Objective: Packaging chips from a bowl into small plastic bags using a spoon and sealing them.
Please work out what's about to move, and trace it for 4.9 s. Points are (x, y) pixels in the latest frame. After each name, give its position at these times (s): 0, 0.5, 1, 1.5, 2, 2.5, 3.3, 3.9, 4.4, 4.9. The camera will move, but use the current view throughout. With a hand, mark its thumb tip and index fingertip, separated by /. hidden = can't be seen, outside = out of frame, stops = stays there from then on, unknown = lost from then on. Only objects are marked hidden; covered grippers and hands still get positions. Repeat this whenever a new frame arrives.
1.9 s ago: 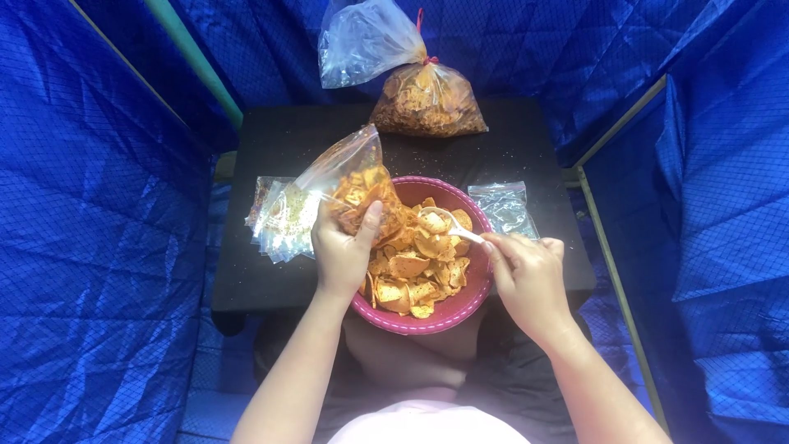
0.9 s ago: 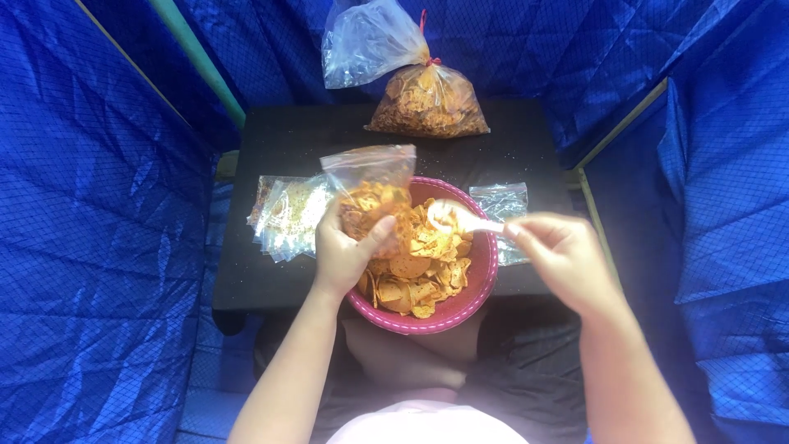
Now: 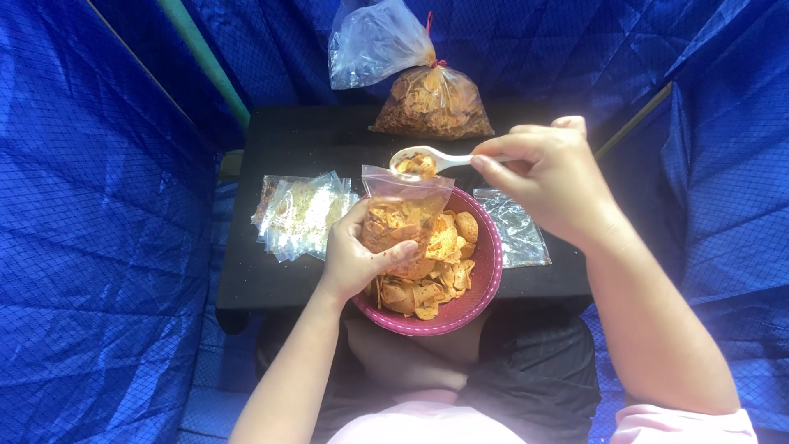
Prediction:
small clear zip bag of chips: (399, 215) (395, 212) (396, 212) (397, 214) (374, 188) (389, 192) (389, 190) (387, 190) (393, 201) (374, 192)
white plastic spoon: (441, 160) (422, 178) (421, 188) (416, 181) (493, 227) hidden hidden (433, 277) (442, 275) (450, 264)
left hand: (420, 249)/(400, 205) (420, 244)/(397, 204) (410, 242)/(393, 198) (411, 253)/(395, 193) (392, 218)/(360, 174) (405, 222)/(374, 183) (406, 217)/(372, 180) (406, 220)/(372, 181) (419, 232)/(395, 212) (400, 220)/(376, 199)
right hand: (478, 162)/(475, 159) (447, 184)/(448, 175) (428, 188)/(462, 192) (436, 182)/(449, 185) (555, 248)/(537, 233) (471, 242)/(476, 247) (433, 279)/(442, 290) (448, 282)/(448, 281) (462, 283)/(460, 278) (472, 277)/(471, 271)

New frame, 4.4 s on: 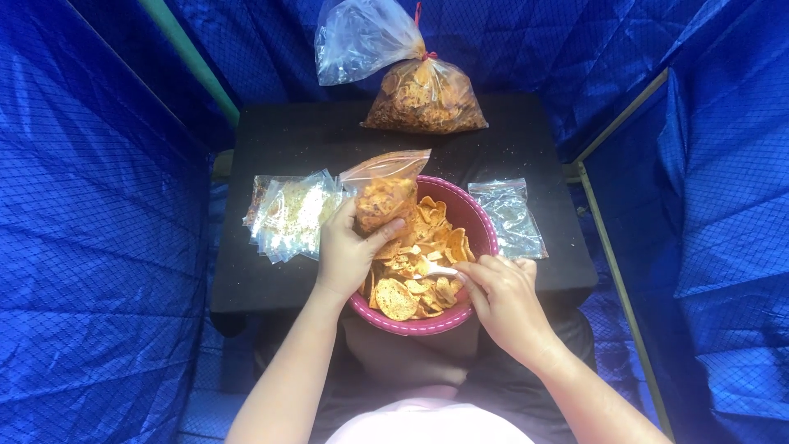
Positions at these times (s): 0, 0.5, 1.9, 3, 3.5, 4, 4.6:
small clear zip bag of chips: (385, 197) (365, 189) (398, 214) (398, 217) (401, 217) (374, 198) (368, 189)
white plastic spoon: (436, 270) (444, 259) (456, 156) (416, 185) (427, 191) (499, 153) (437, 226)
left hand: (411, 228)/(387, 208) (392, 216)/(368, 197) (410, 253)/(396, 210) (407, 255)/(397, 213) (408, 252)/(397, 213) (390, 227)/(377, 203) (391, 211)/(365, 193)
right hand: (456, 278)/(455, 273) (467, 271)/(465, 266) (494, 158)/(490, 152) (457, 195)/(438, 174) (475, 191)/(453, 181) (545, 165)/(537, 157) (455, 228)/(459, 239)

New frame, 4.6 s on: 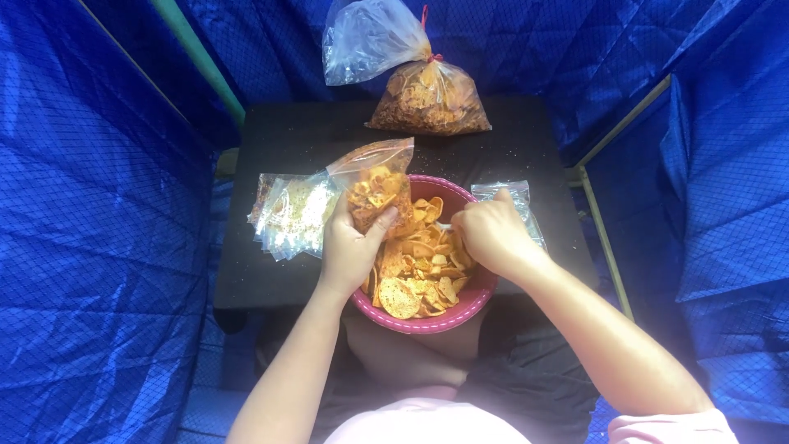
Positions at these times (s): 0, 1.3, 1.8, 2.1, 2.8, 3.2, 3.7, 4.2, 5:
small clear zip bag of chips: (376, 187) (377, 186) (375, 184) (374, 184) (377, 186) (378, 186) (377, 189) (402, 205) (400, 205)
white plastic spoon: (444, 226) hidden hidden (427, 269) (429, 261) (429, 260) (425, 269) (464, 156) (430, 166)
left hand: (399, 210)/(373, 191) (399, 212)/(364, 186) (395, 208)/(367, 189) (397, 208)/(369, 190) (397, 211)/(370, 192) (398, 211)/(373, 193) (398, 214)/(374, 193) (411, 237)/(397, 206) (416, 242)/(399, 201)
right hand: (462, 228)/(466, 239) (443, 268)/(444, 264) (446, 264)/(445, 261) (442, 268)/(443, 266) (447, 268)/(451, 265) (447, 267)/(451, 264) (446, 270)/(446, 268) (500, 159)/(499, 150) (451, 167)/(453, 159)

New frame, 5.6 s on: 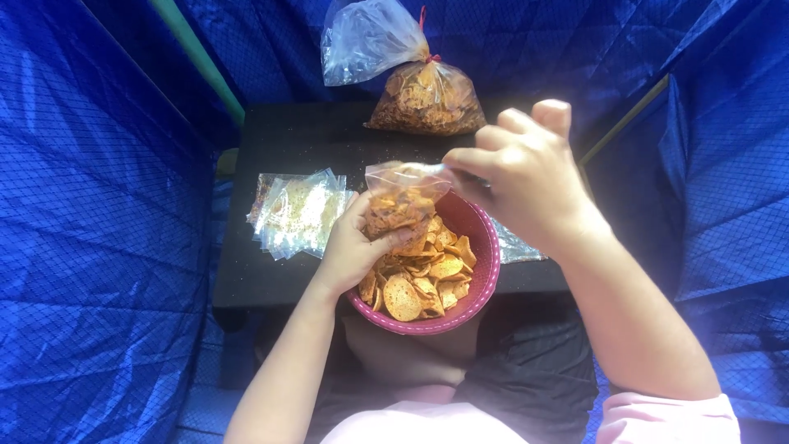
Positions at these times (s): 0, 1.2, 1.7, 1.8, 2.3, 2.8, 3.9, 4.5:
small clear zip bag of chips: (402, 205) (373, 186) (380, 190) (382, 190) (378, 188) (379, 189) (374, 189) (394, 205)
white plastic spoon: (427, 171) hidden hidden hidden (446, 253) (445, 247) (450, 227) (462, 151)
left hand: (409, 238)/(397, 196) (395, 210)/(373, 186) (400, 213)/(376, 189) (400, 213)/(378, 189) (398, 210)/(377, 188) (398, 211)/(377, 187) (391, 214)/(377, 193) (406, 233)/(387, 191)
right hand: (457, 170)/(451, 166) (445, 251)/(445, 258) (431, 259)/(434, 267) (431, 257)/(438, 265) (460, 256)/(455, 255) (460, 255)/(457, 251) (477, 243)/(469, 237) (500, 156)/(494, 151)

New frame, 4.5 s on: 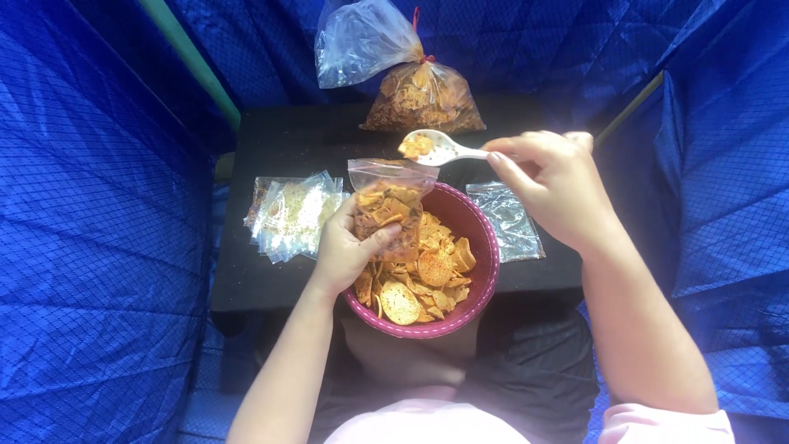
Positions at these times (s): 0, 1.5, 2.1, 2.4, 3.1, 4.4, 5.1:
small clear zip bag of chips: (390, 206) (391, 209) (394, 209) (385, 208) (341, 176) (363, 172) (396, 224)
white plastic spoon: (455, 150) (426, 178) (418, 185) (445, 162) (388, 243) (430, 215) hidden
left hand: (402, 233)/(383, 192) (408, 255)/(392, 208) (416, 248)/(401, 204) (403, 242)/(389, 203) (370, 196)/(334, 173) (393, 195)/(361, 167) (414, 227)/(401, 202)
right hand: (493, 154)/(488, 149) (449, 169)/(452, 166) (399, 180)/(441, 169) (439, 153)/(480, 154) (412, 247)/(408, 249) (442, 221)/(439, 210) (426, 209)/(427, 207)

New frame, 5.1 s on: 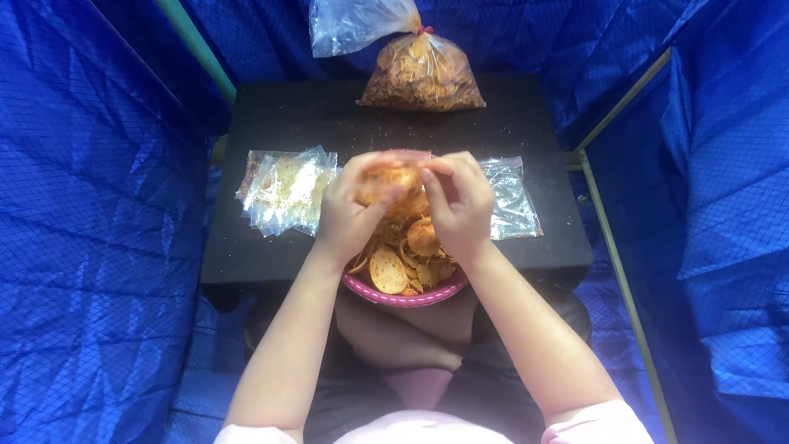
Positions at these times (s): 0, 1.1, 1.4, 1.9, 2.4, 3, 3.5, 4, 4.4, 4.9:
small clear zip bag of chips: (390, 185) (397, 201) (399, 202) (400, 207) (401, 208) (415, 209) stops
left hand: (409, 188)/(396, 163) (391, 170)/(389, 167) (407, 171)/(402, 160) (404, 185)/(394, 158) (413, 188)/(386, 147) (421, 183)/(410, 167) (419, 183)/(410, 179) stops
right hand: (421, 167)/(422, 166) (419, 185)/(419, 182) (423, 177)/(422, 175) (430, 178)/(425, 178) (437, 180)/(433, 179) (434, 181)/(433, 182) (431, 180)/(428, 182) (426, 184)/(424, 185) stops

